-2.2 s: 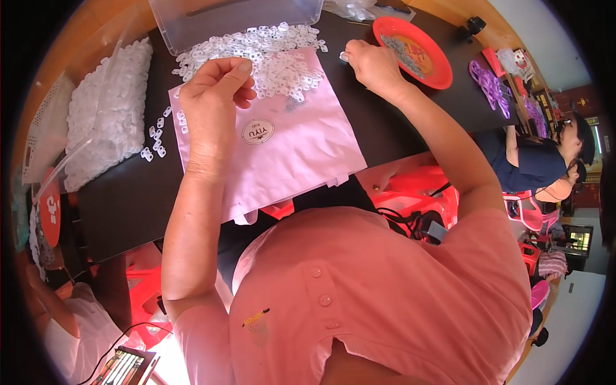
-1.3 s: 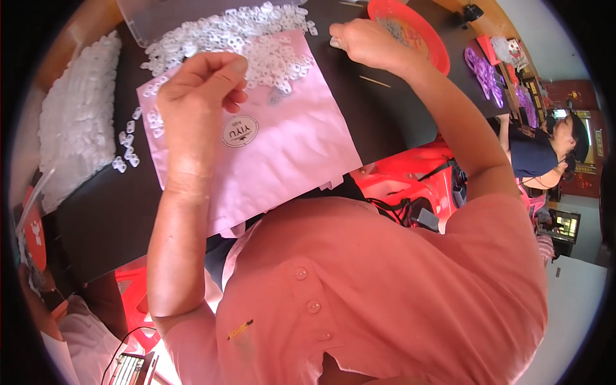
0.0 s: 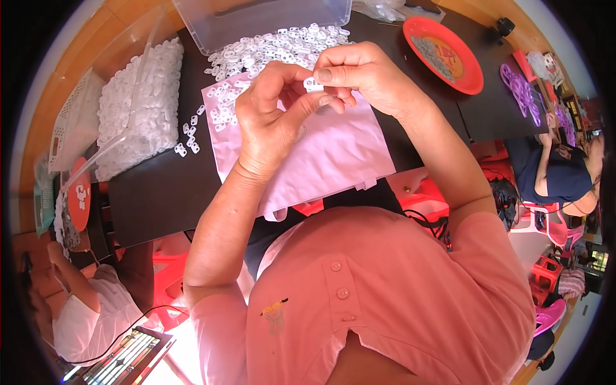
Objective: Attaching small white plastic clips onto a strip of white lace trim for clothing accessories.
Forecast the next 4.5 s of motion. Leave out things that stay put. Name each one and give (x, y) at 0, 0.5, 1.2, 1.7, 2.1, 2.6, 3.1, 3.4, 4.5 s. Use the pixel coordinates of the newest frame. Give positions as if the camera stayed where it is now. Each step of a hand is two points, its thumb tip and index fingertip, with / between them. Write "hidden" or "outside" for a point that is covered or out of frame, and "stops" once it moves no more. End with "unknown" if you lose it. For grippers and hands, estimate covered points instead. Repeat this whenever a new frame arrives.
small white plastic clip: (313, 85) (314, 84) (316, 87) (314, 86) (313, 90) (311, 87) (100, 59) hidden hidden
left hand: (325, 98)/(311, 82) (325, 96)/(308, 82) (326, 97)/(312, 82) (325, 98)/(308, 74) (325, 100)/(309, 86) (323, 98)/(307, 82) (117, 55)/(96, 53) (187, 107)/(181, 99) (298, 96)/(295, 96)
right hand: (316, 77)/(323, 90) (319, 73)/(321, 85) (320, 77)/(324, 89) (321, 77)/(320, 86) (318, 82)/(318, 92) (318, 74)/(317, 85) (336, 50)/(333, 64) (337, 50)/(337, 65) (318, 69)/(324, 76)

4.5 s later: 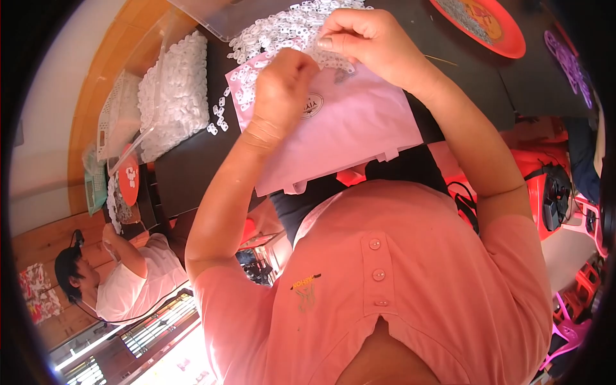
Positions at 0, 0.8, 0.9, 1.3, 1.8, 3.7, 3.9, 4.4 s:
white plastic clip half: hidden hidden hidden hidden (312, 51) (294, 53) (292, 56) (297, 50)
left hand: (314, 68)/(312, 68) (298, 57)/(301, 59) (302, 65)/(300, 61) (310, 73)/(301, 67) (307, 55)/(300, 55) (295, 56)/(291, 50) (292, 58)/(290, 53) (289, 52)/(291, 46)
right hand: (322, 40)/(332, 46) (317, 45)/(316, 40) (319, 43)/(318, 38) (325, 47)/(321, 44) (322, 45)/(320, 46) (308, 49)/(307, 48) (305, 52)/(303, 52) (311, 45)/(311, 47)

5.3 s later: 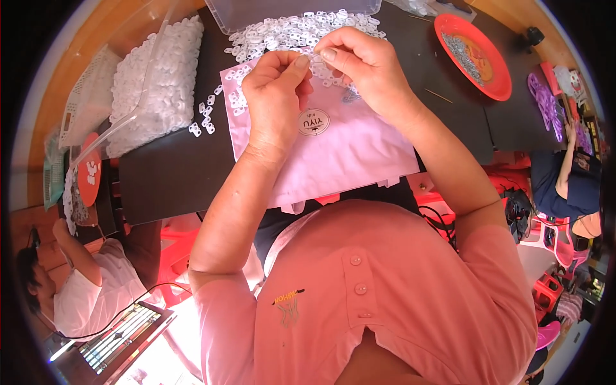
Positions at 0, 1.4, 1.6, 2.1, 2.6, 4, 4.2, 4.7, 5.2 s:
white plastic clip half: hidden hidden hidden (262, 84) (294, 67) (321, 43) (320, 44) (315, 51) (318, 52)
left hand: (305, 59)/(306, 65) (361, 102)/(356, 99) (363, 106)/(357, 104) (359, 104)/(354, 101) (284, 53)/(299, 52) (305, 56)/(306, 59) (304, 57)/(307, 60) (309, 59)/(311, 60) (319, 66)/(309, 46)
right hand: (327, 56)/(323, 54) (258, 75)/(253, 70) (259, 92)/(251, 87) (270, 82)/(265, 72) (307, 66)/(306, 57) (335, 42)/(325, 35) (333, 44)/(323, 36) (329, 53)/(319, 45) (331, 50)/(323, 45)

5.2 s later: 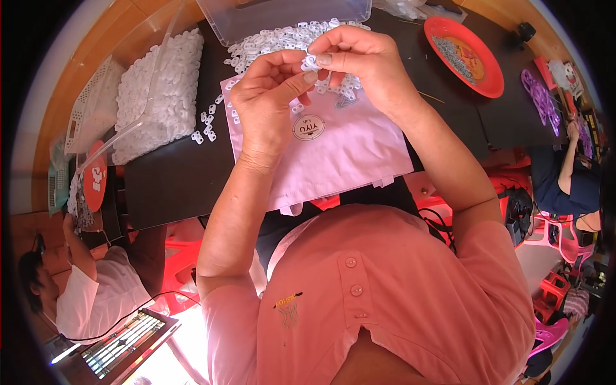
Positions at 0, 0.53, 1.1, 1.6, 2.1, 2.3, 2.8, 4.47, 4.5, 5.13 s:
white plastic clip half: (309, 66) (309, 69) (316, 79) (309, 74) (309, 75) (309, 74) (311, 72) (310, 65) stops
white plastic clip half: (310, 61) (311, 63) (318, 72) (316, 68) (316, 71) (316, 70) (316, 66) (314, 61) (314, 61) (309, 62)
left hand: (311, 74)/(301, 56) (316, 77)/(306, 54) (323, 84)/(315, 62) (315, 81)/(312, 60) (311, 82)/(310, 61) (311, 80)/(310, 61) (318, 81)/(314, 59) (311, 72)/(308, 68) (310, 71)/(308, 70) (305, 69)/(306, 72)
right hand: (322, 58)/(314, 54) (320, 59)/(314, 61) (324, 64)/(321, 73) (320, 65)/(323, 76) (319, 61)/(318, 73) (322, 56)/(320, 70) (322, 61)/(324, 75) (324, 62)/(320, 66) (322, 62)/(318, 65) (322, 62)/(319, 61)

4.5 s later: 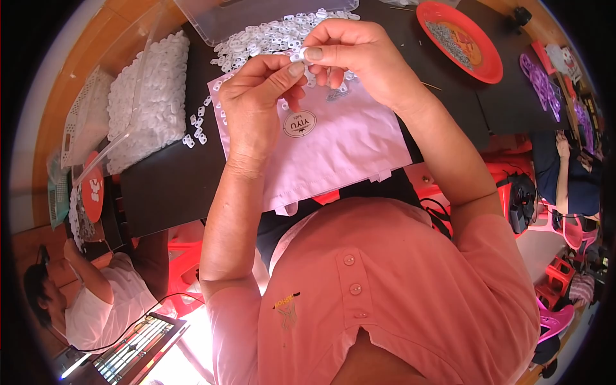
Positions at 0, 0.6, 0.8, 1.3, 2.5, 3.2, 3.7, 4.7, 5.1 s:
white plastic clip half: (296, 59) (293, 58) (297, 58) (298, 62) hidden hidden (297, 57) (311, 78) (309, 77)
white plastic clip half: (300, 54) (296, 55) hidden hidden (308, 43) (301, 52) (301, 50) (310, 71) (308, 72)
left hand: (297, 65)/(296, 63) (291, 63)/(293, 66) (294, 62)/(296, 65) (295, 64)/(297, 71) (285, 60)/(290, 68) unknown
right hand: (309, 54)/(306, 58) (310, 55)/(307, 54) (313, 53)/(312, 53) (315, 59)/(312, 56) (310, 46)/(304, 38) (311, 54)/(295, 45) (309, 52)/(299, 44) (312, 57)/(310, 57) (307, 63)/(313, 77)

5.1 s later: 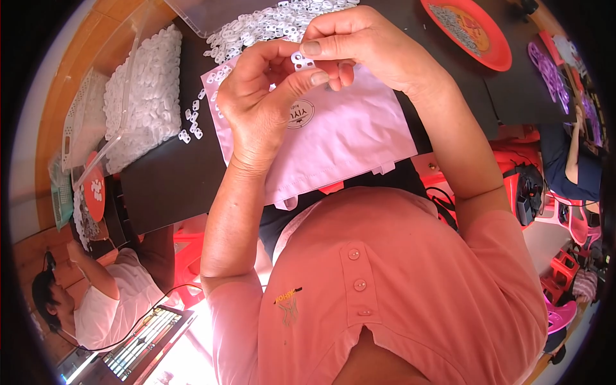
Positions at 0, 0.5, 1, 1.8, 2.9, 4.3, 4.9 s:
white plastic clip half: (303, 64) (294, 67) (299, 73) (296, 65) (295, 59) (293, 64) (299, 40)
white plastic clip half: (301, 59) (294, 63) (298, 70) (295, 61) (294, 55) (291, 61) (299, 35)
left hand: (321, 74)/(299, 52) (315, 73)/(292, 57) (323, 78)/(299, 63) (318, 69)/(290, 56) (314, 65)/(290, 53) (309, 63)/(285, 56) (294, 53)/(289, 48)
right hand: (300, 50)/(308, 64) (298, 57)/(311, 73) (299, 62)/(313, 76) (300, 52)/(308, 66) (302, 49)/(304, 59) (297, 53)/(304, 65) (313, 27)/(311, 41)

